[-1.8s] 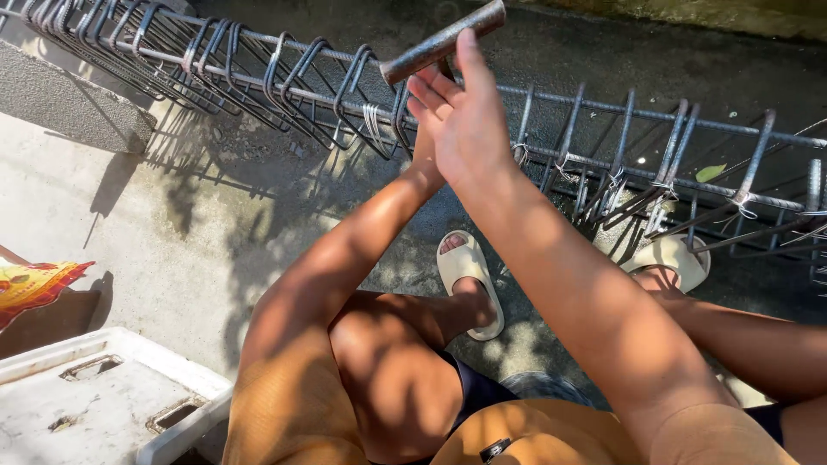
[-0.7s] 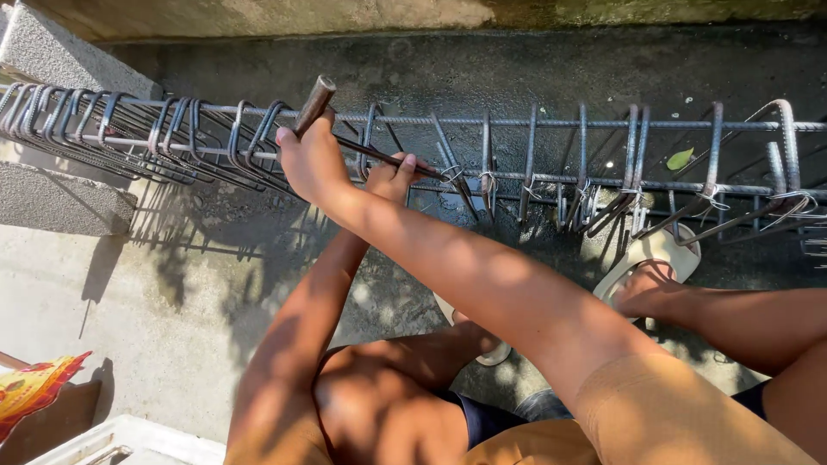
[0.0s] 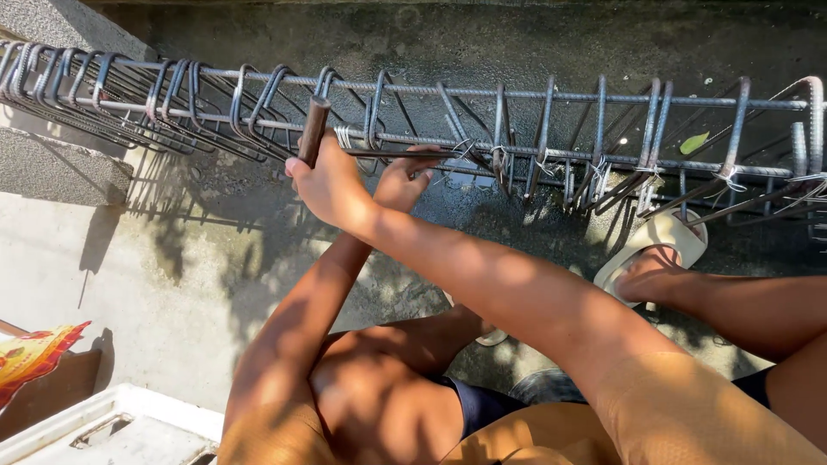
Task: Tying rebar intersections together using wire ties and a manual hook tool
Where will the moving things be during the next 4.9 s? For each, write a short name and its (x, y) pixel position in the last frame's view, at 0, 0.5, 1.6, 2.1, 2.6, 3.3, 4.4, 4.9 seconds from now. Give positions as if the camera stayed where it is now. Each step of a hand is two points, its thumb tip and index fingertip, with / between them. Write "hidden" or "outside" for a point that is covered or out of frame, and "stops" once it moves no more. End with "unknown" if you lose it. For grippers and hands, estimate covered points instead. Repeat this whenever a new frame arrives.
T-handled metal hook tool: (346, 151) (459, 81) (536, 104) (551, 158) (617, 258) (557, 249) (568, 221) (584, 221)
thin silver wire tie: (463, 150) (471, 158) (477, 167) (472, 174) stops
left hand: (434, 175)/(438, 151) (427, 139)/(431, 136) (466, 120)/(456, 127) (457, 188)/(459, 203) (452, 197)/(453, 169) (446, 189)/(451, 181) (456, 174)/(454, 166) (460, 187)/(459, 194)
right hand: (293, 157)/(307, 146) outside (599, 31)/(589, 46) (613, 122)/(599, 140) (687, 275)/(672, 276) (624, 266)/(622, 292) (658, 208)/(649, 231) (672, 216)/(668, 243)

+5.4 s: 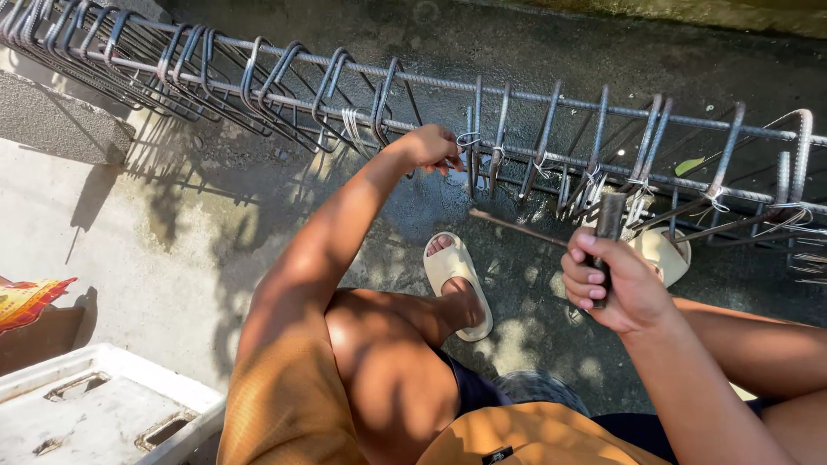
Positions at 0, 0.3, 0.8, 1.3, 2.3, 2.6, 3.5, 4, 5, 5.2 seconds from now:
T-handled metal hook tool: (563, 243) (563, 240) (554, 232) (559, 220) (480, 137) (499, 127) (498, 107) (477, 114) (442, 166) (432, 175)
thin silver wire tie: (467, 139) (470, 140) (483, 144) (466, 135) (472, 148) (478, 150) (480, 145) (472, 145) stops
left hand: (458, 151)/(459, 156) (457, 151)/(459, 146) (452, 147)/(474, 148) (452, 140)/(449, 152) (474, 148)/(461, 172) (478, 147)/(451, 175) (486, 154)/(460, 165) (476, 149)/(461, 163) (464, 132)/(456, 151) (467, 129)/(453, 150)
right hand: (587, 236)/(585, 254) (559, 241)/(558, 257) (538, 241)/(536, 250) (537, 231)/(531, 228) (474, 161)/(475, 153) (495, 153)/(493, 141) (500, 130)/(508, 125) (478, 141)/(485, 133) (450, 182)/(465, 145) (441, 191)/(459, 154)

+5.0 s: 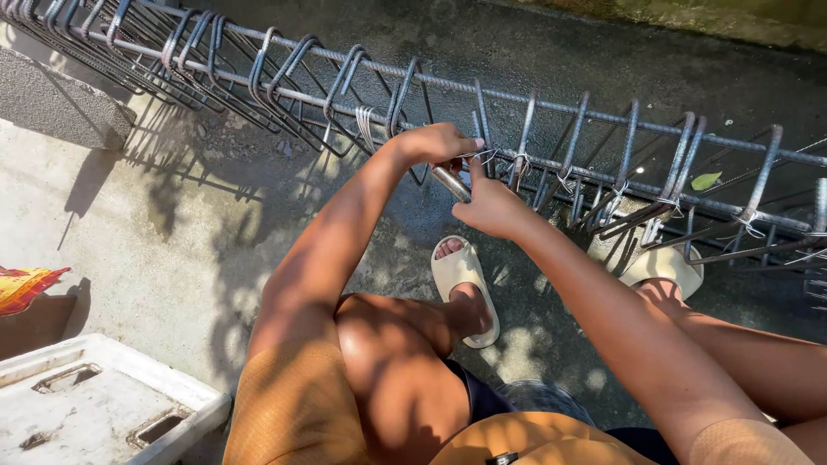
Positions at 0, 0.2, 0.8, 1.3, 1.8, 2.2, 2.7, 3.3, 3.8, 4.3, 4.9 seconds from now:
T-handled metal hook tool: (454, 182) (443, 190) (419, 183) (473, 206) (538, 280) (579, 225) (554, 173) (515, 252) (516, 258) (519, 283) (482, 245)
thin silver wire tie: (483, 156) (483, 155) hidden hidden (488, 150) (489, 152) (492, 152) (491, 151) (497, 147) (504, 150) (493, 155)
left hand: (477, 148)/(466, 166) (478, 144)/(463, 165) (492, 166)/(485, 169) (484, 168)/(472, 166) (460, 162)/(456, 155) (457, 154)/(455, 152) (467, 161)/(459, 157) (471, 163)/(451, 156) (492, 154)/(477, 155) (486, 144)/(490, 159) (485, 144)/(489, 162)
right hand: (462, 200)/(477, 162) (452, 208)/(470, 170) (430, 207)/(445, 176) (432, 242)/(443, 205) (564, 316)/(546, 291) (631, 254)/(601, 229) (586, 187)/(575, 176) (517, 309)/(525, 293) (519, 320)/(525, 302) (511, 386)/(492, 363) (522, 330)/(513, 306)

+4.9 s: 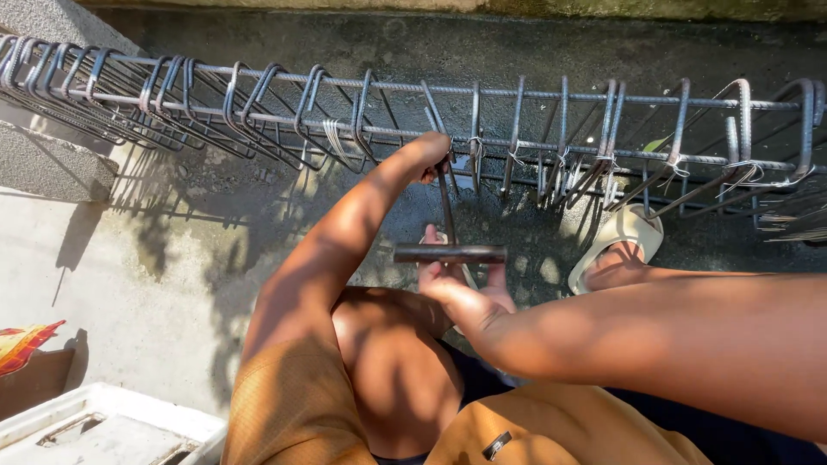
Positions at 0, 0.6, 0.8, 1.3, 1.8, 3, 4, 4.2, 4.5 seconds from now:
T-handled metal hook tool: (450, 230) (508, 218) (505, 219) (470, 247) (455, 248) (478, 225) (478, 211) (481, 225) (464, 237)
left hand: (444, 145)/(451, 160) (449, 145)/(456, 156) (452, 140)/(455, 152) (455, 147)/(455, 155) (444, 140)/(449, 153) (424, 131)/(414, 134) (425, 138)/(414, 144) stops
right hand: (497, 303)/(486, 281) (580, 254)/(560, 243) (561, 266)/(559, 261) (493, 303)/(480, 283) (448, 317)/(454, 295) (517, 285)/(527, 271) (524, 266)/(533, 266) (531, 269)/(534, 276) (501, 310)/(495, 306)

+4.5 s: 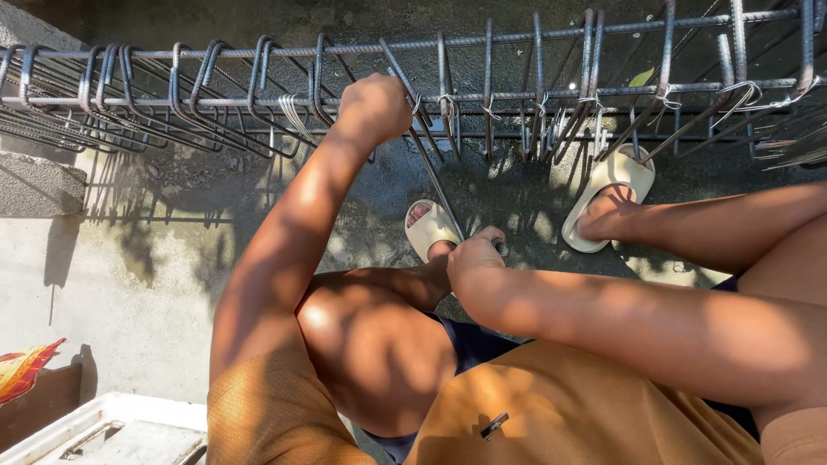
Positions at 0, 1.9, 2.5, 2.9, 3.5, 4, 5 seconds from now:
T-handled metal hook tool: (446, 207) (380, 197) (393, 210) (404, 218) (402, 223) (377, 219) (376, 213)
thin silver wire tie: (416, 105) (408, 101) (414, 113) (400, 119) (402, 123) (390, 122) (409, 119)
left hand: (394, 106)/(386, 112) (398, 102)/(400, 116) (411, 121)/(394, 121) (405, 127)/(389, 136) (401, 129)/(385, 138) (397, 124)/(392, 146) (435, 119)/(429, 130)
right hand: (493, 276)/(487, 272) (367, 247)/(370, 222) (388, 259)/(383, 240) (412, 272)/(418, 266) (406, 288)/(409, 278) (376, 277)/(375, 278) (346, 251)/(348, 236)

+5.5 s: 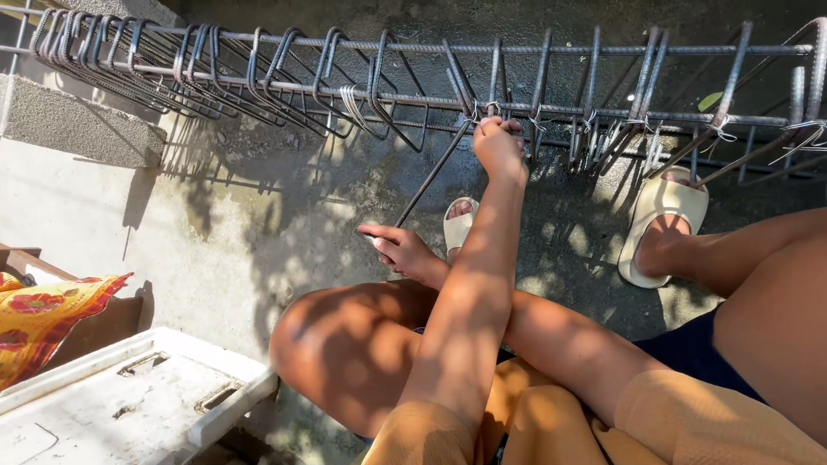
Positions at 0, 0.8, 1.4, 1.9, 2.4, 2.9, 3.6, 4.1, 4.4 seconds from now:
T-handled metal hook tool: (413, 200) (424, 209) (424, 216) (429, 197) (404, 187) (520, 171) (544, 171) (548, 180) (556, 173)
left hand: (485, 123)/(495, 120) (338, 123)/(360, 123) (455, 112)/(472, 102) (461, 122)/(470, 124) (470, 128)/(472, 123) (474, 121)/(481, 120) (467, 125)/(479, 126) (460, 131)/(473, 131) (458, 128)/(472, 127)
right hand: (377, 242)/(361, 228) (397, 270)/(386, 235) (410, 259)/(401, 239) (404, 262)/(411, 262) (366, 233)/(390, 222) (558, 178)/(540, 184) (592, 181)/(562, 188) (571, 169)/(570, 182) (586, 173)/(573, 167)

